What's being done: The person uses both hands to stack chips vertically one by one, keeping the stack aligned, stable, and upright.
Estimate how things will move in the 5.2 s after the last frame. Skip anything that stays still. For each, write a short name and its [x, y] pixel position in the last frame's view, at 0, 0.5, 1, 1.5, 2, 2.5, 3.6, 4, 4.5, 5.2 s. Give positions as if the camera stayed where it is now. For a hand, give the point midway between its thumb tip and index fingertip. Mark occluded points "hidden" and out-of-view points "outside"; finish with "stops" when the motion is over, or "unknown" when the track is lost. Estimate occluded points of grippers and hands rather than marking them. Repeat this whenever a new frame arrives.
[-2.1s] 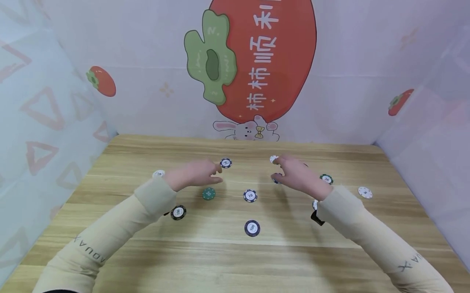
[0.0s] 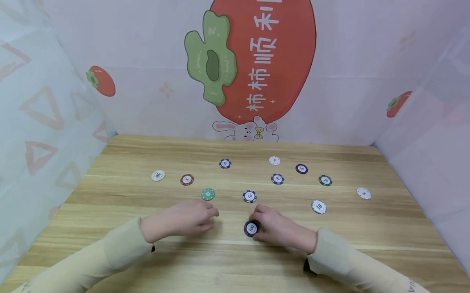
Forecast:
black poker chip: [178, 212] [178, 213] [178, 213] [177, 213] [179, 214] [182, 218] [226, 221] [236, 220] [243, 224] [249, 227]
left hand: [211, 223] [194, 215] [178, 214] [176, 215] [176, 216] [181, 218] [224, 217] [233, 216] [238, 221] [242, 224]

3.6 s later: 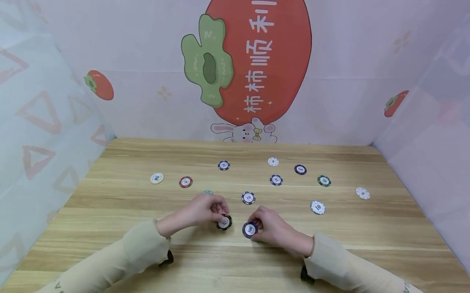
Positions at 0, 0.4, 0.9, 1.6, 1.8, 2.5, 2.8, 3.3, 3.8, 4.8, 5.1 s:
black poker chip: [224, 222] [234, 221] [242, 226] [247, 228] stops
left hand: [222, 219] [231, 218] [237, 222] [240, 226] [241, 227] [242, 227] [243, 228] [242, 227] [247, 207] [249, 202] [249, 200]

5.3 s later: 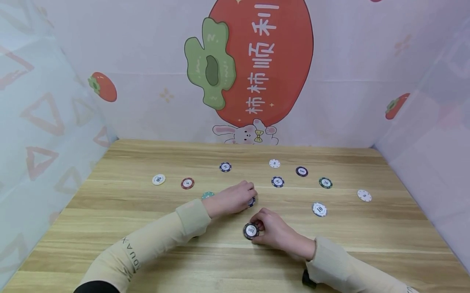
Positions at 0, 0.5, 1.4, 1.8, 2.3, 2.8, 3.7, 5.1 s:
blue and white poker chip: [251, 201] [248, 204] [243, 212] [241, 217] [242, 222] [246, 226] [250, 230] [251, 231]
left hand: [249, 200] [247, 202] [241, 212] [239, 215] [239, 219] [241, 223] [244, 227] [244, 228]

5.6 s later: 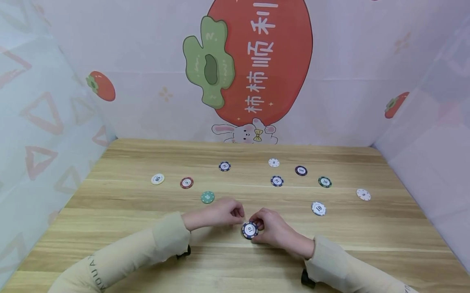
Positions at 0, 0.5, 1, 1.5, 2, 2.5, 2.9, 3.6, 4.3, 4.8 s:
light green poker chip: [208, 197] [208, 197] [209, 197] [209, 197] [209, 197] [209, 196] [207, 197] [213, 206] [227, 216] [236, 222]
left hand: [239, 222] [226, 208] [214, 201] [207, 200] [207, 199] [207, 199] [206, 197] [211, 206] [225, 213] [232, 219]

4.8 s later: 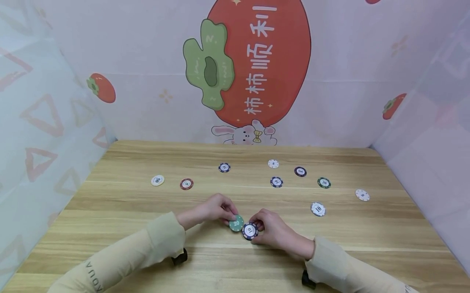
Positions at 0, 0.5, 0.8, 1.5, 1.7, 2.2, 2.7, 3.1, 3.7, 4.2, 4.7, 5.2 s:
light green poker chip: [236, 223] [244, 227] [247, 228] stops
left hand: [232, 219] [238, 223] [242, 225] [244, 227] [244, 227] [244, 225] [238, 218] [227, 211] [208, 195] [196, 184] [187, 184] [186, 183]

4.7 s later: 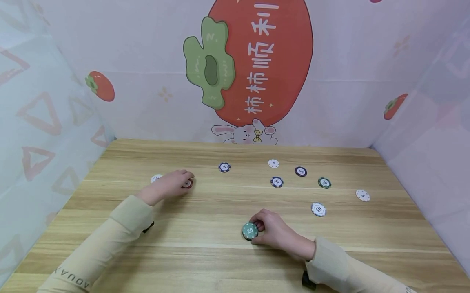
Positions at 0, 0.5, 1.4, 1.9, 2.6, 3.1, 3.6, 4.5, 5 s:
red poker chip: [187, 183] [188, 183] [187, 184] [189, 188] [202, 199] [211, 207] [220, 217] [236, 224] [245, 226]
left hand: [187, 184] [186, 183] [184, 184] [185, 187] [199, 199] [209, 208] [219, 218] [232, 221] [239, 223]

